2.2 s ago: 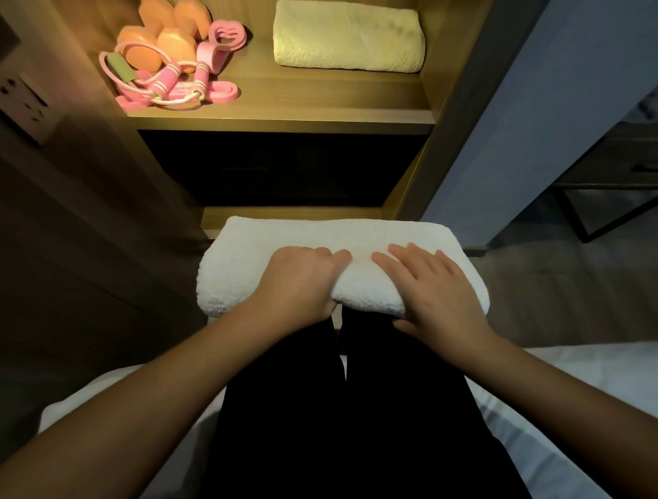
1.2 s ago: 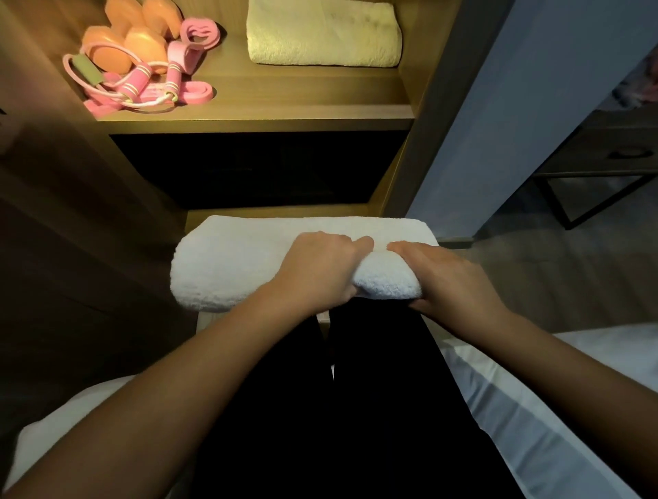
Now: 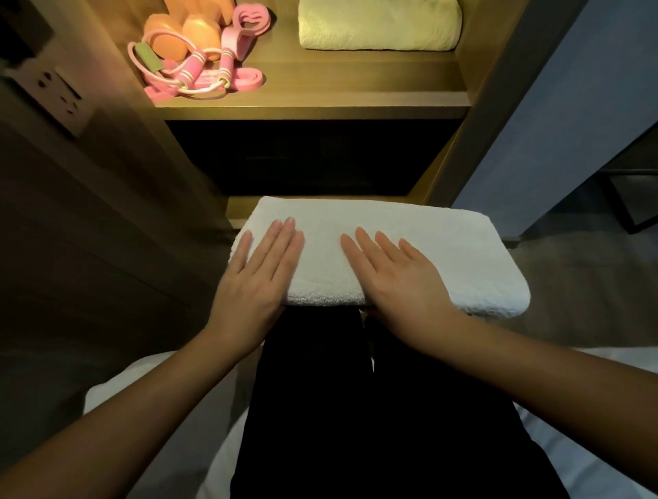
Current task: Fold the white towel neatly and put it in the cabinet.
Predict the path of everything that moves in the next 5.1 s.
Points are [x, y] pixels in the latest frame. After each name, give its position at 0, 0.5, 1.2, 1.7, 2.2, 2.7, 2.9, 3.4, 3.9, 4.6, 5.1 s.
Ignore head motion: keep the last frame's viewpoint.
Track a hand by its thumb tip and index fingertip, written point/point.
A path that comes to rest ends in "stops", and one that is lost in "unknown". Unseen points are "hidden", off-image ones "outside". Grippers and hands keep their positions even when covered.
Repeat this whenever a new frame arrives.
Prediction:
white folded towel: [378, 253] [390, 248] [377, 254] [386, 264] [389, 266] [387, 263] [390, 265] [388, 269] [389, 263] [374, 261] [371, 263]
left hand: [301, 278]/[293, 232] [304, 284]/[305, 235] [247, 230]/[280, 263] [280, 229]/[285, 252] [282, 213]/[282, 236] [276, 205]/[268, 224] [281, 195]/[267, 222] [268, 232]/[258, 266] [285, 237]/[273, 222] [332, 242]/[320, 207] [287, 241]/[247, 246]
right hand: [361, 299]/[347, 233] [362, 276]/[338, 241] [289, 247]/[297, 228] [286, 271]/[294, 220] [286, 276]/[292, 225] [289, 266]/[293, 225] [292, 266]/[297, 222] [288, 268]/[293, 224] [310, 242]/[304, 215] [374, 232]/[391, 199] [462, 240]/[457, 261]

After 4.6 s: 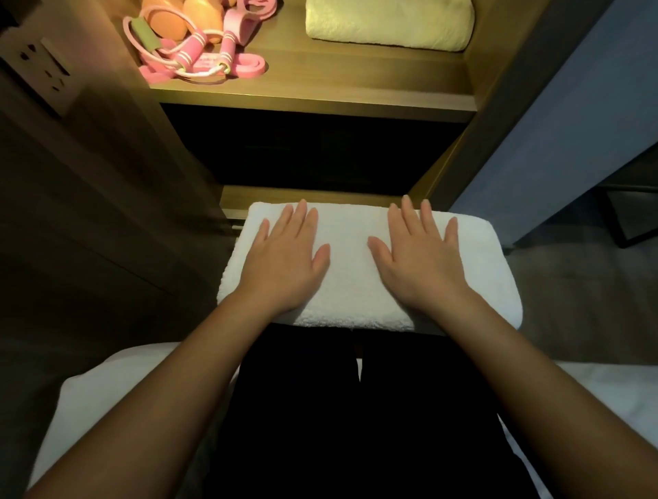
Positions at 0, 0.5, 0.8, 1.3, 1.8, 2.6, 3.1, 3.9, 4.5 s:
white folded towel: [368, 265] [365, 267] [363, 263] [362, 265] [362, 262] [367, 236] [364, 267] [371, 273] [365, 245]
left hand: [327, 243]/[316, 206] [280, 239]/[239, 240] [276, 237]/[271, 255] [278, 228]/[274, 252] [274, 218]/[275, 246] [271, 181]/[261, 182] [318, 210]/[299, 175] [342, 321]/[360, 256] [328, 263]/[335, 218]
right hand: [370, 236]/[389, 202] [459, 249]/[452, 269] [459, 261]/[442, 282] [459, 283]/[439, 289] [453, 260]/[437, 269] [462, 239]/[443, 251] [417, 224]/[441, 179] [387, 338]/[392, 263] [399, 266]/[392, 229]

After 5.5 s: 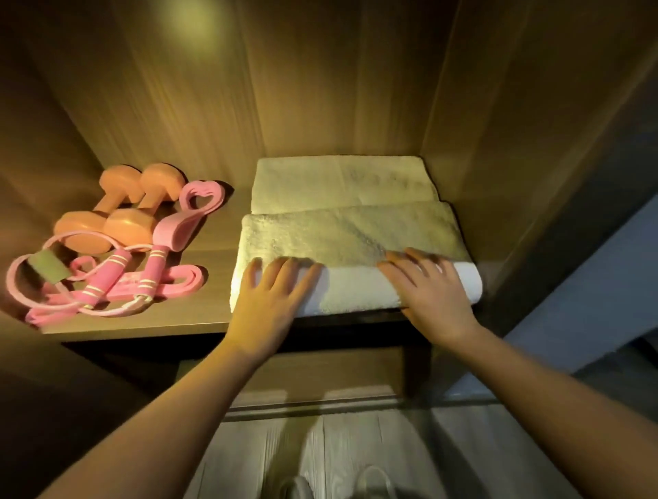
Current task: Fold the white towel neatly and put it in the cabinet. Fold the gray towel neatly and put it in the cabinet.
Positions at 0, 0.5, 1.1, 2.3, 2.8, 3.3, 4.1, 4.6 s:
white folded towel: [353, 257] [353, 255] [352, 251] [354, 254] [362, 242] stops
left hand: [290, 301]/[310, 263] [285, 298]/[307, 253] [270, 295]/[295, 248] [324, 248]/[304, 221] [319, 243]/[297, 206] [588, 298]/[550, 232] outside outside
right hand: [411, 300]/[387, 264] [409, 292]/[383, 249] [443, 289]/[432, 239] [375, 252]/[384, 224] [391, 241]/[398, 221] outside/[631, 275] outside outside

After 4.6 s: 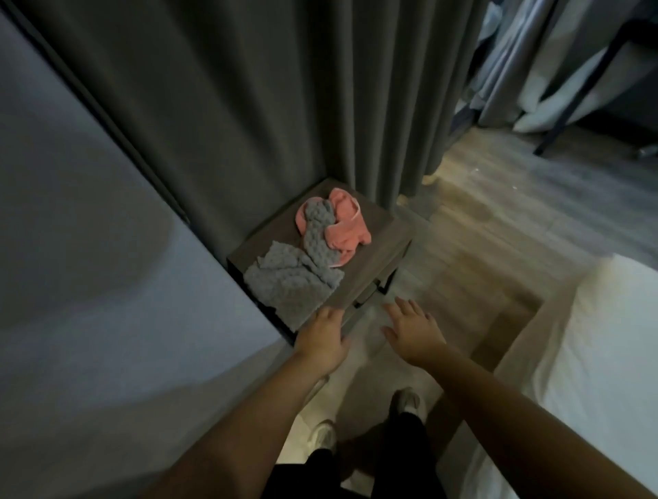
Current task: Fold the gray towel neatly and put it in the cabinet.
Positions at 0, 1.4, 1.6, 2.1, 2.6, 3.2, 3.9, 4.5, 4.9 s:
gray textured towel: [291, 283] [302, 282] [320, 284] [382, 332] [297, 487] outside outside outside outside
coral pink towel: [344, 224] [359, 231] [371, 247] [403, 290] [317, 436] outside outside outside outside
gray scalloped cloth: [320, 231] [335, 241] [349, 254] [403, 323] [318, 478] hidden hidden hidden outside
left hand: [348, 332]/[341, 305] [337, 276]/[334, 268] [349, 269]/[343, 262] [371, 309]/[365, 310] [274, 481]/[257, 479] outside outside outside outside
right hand: [381, 325]/[384, 303] [362, 259]/[356, 252] [377, 245]/[368, 239] [395, 278]/[378, 275] [311, 422]/[288, 425] outside outside outside outside

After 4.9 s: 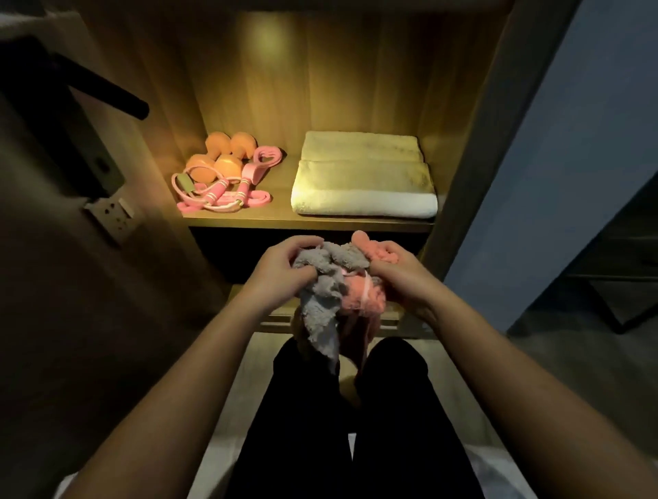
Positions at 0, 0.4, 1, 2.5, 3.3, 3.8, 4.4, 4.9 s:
gray textured towel: [319, 298] [290, 313] [318, 311] [352, 278] [353, 214] [358, 202] stops
coral pink towel: [365, 288] [364, 442] [345, 353] stops
gray scalloped cloth: [347, 257] [324, 398] [323, 407] stops
left hand: [314, 269]/[325, 239] [271, 254]/[284, 234] [306, 267]/[325, 256] [294, 231]/[307, 231] [297, 179]/[298, 173] [330, 185]/[315, 160] [322, 178]/[307, 164] [311, 238]/[303, 233]
right hand: [357, 268]/[360, 253] [368, 427]/[339, 409] [344, 302]/[349, 277] [394, 221]/[388, 219] [416, 176]/[409, 171] [384, 185]/[396, 180] [398, 184]/[415, 178] [403, 234]/[415, 229]

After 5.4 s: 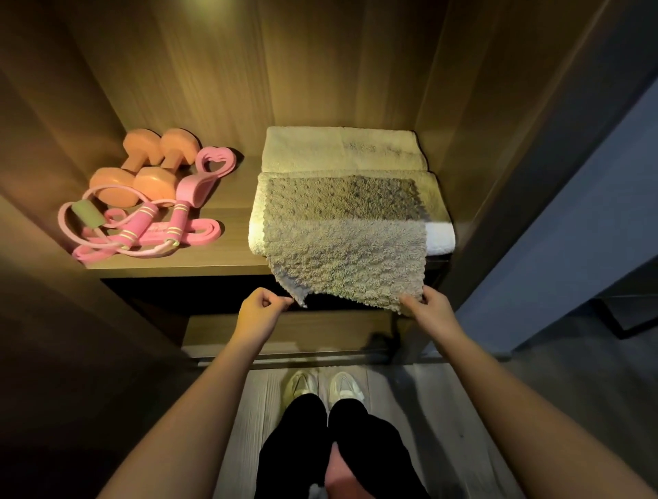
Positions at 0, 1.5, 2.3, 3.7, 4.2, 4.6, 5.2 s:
gray textured towel: [345, 242] [348, 219] [343, 210] [349, 395] [328, 416] [313, 405] [317, 418]
left hand: [284, 297]/[279, 303] [261, 200]/[262, 217] [277, 183]/[276, 185] [202, 363]/[202, 356] [192, 350]/[195, 345] [188, 351]/[189, 350] [191, 360]/[192, 359]
right hand: [401, 295]/[400, 292] [430, 197]/[427, 213] [402, 188]/[409, 191] [479, 347]/[468, 320] [456, 390]/[461, 385] [439, 403]/[441, 401] [447, 389]/[456, 400]

